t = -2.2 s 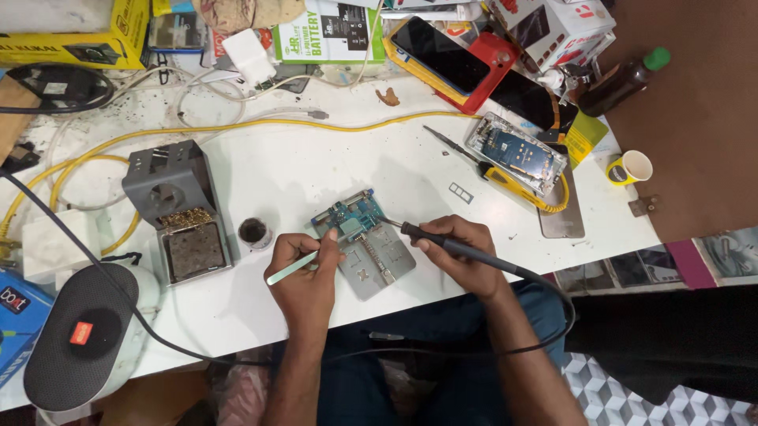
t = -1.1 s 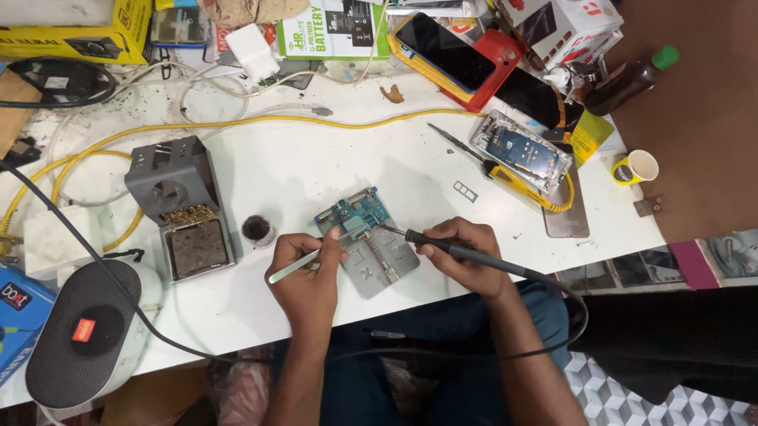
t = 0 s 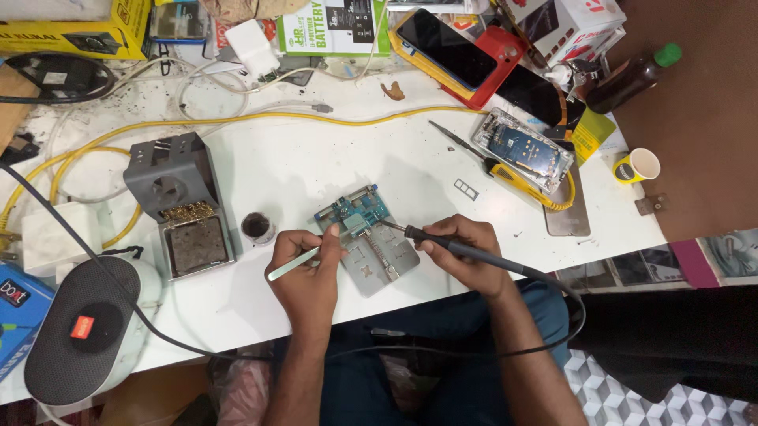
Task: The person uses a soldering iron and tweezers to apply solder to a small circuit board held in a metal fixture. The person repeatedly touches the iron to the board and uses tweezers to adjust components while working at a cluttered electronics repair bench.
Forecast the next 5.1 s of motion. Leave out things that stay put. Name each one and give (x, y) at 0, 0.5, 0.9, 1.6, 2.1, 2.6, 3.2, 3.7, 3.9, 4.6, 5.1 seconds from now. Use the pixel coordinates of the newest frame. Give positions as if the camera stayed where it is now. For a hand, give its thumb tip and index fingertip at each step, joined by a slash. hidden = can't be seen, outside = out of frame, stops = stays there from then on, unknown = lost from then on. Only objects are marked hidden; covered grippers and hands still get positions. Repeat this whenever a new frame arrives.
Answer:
black soldering iron: (461, 248) (462, 248) (464, 248) (455, 252) (459, 250) (455, 252) (450, 270) stops
right hand: (427, 243)/(430, 236) (427, 242)/(432, 236) (428, 242)/(433, 237) (425, 251)/(422, 239) (429, 246)/(424, 238) (424, 251)/(419, 240) (423, 272)/(411, 263) stops

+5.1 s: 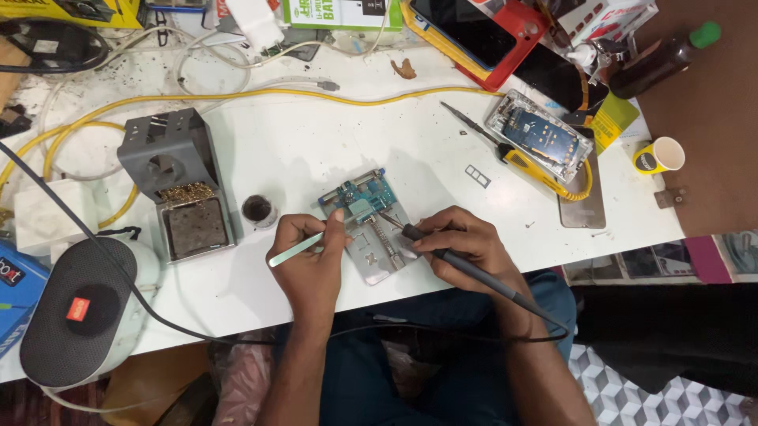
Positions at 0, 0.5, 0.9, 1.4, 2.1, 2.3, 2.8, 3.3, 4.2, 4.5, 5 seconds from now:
black soldering iron: (457, 262) (458, 259) (461, 257) (459, 260) (457, 263) (456, 264) (467, 268) (453, 275) (453, 279) (452, 282) (445, 282)
metal tweezers: (303, 245) (303, 245) (303, 246) (303, 248) (304, 247) (304, 247) (305, 249) (319, 257) stops
right hand: (429, 261)/(418, 248) (434, 262)/(423, 248) (435, 255)/(425, 245) (434, 261)/(423, 249) (431, 264)/(420, 255) (432, 265)/(420, 256) (440, 252)/(447, 237) (424, 256)/(429, 239) (421, 256)/(427, 245) (422, 259)/(429, 246) (415, 260)/(421, 247)

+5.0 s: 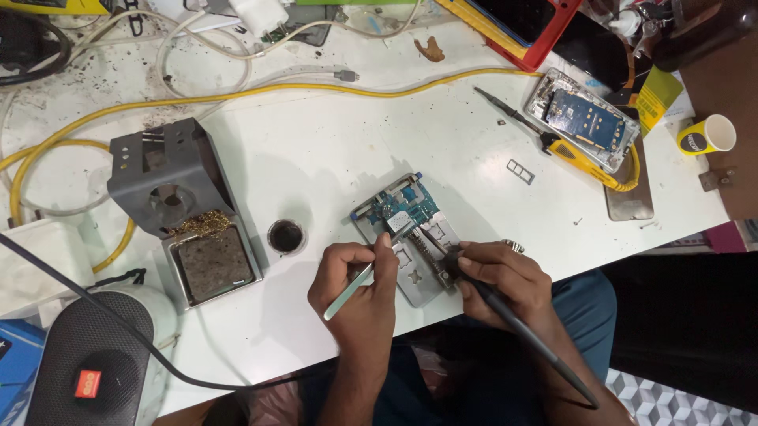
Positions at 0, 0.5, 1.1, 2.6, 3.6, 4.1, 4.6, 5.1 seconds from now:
metal tweezers: (358, 282) (355, 283) (346, 277) (341, 276) stops
right hand: (459, 279)/(466, 263) (458, 282)/(461, 263) (456, 285)/(458, 265) (462, 295)/(461, 276) (462, 289)/(460, 272) stops

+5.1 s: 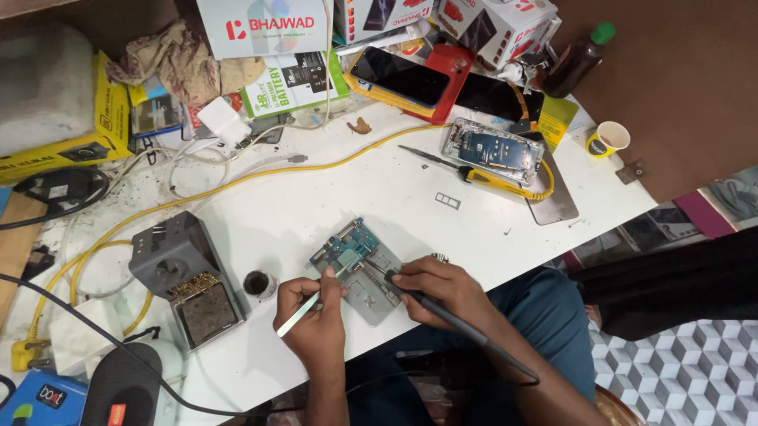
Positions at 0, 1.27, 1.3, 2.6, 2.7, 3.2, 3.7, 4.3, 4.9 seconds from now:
black soldering iron: (435, 308) (451, 302) (451, 303) (439, 293) (439, 293) (440, 290) (451, 293) (448, 287) (443, 286)
right hand: (408, 299)/(398, 281) (414, 291)/(410, 272) (415, 290)/(411, 271) (399, 285)/(405, 273) (398, 284)/(404, 272) (402, 281)/(408, 268) (412, 277)/(406, 261) (409, 282)/(401, 267) (404, 283)/(396, 268)

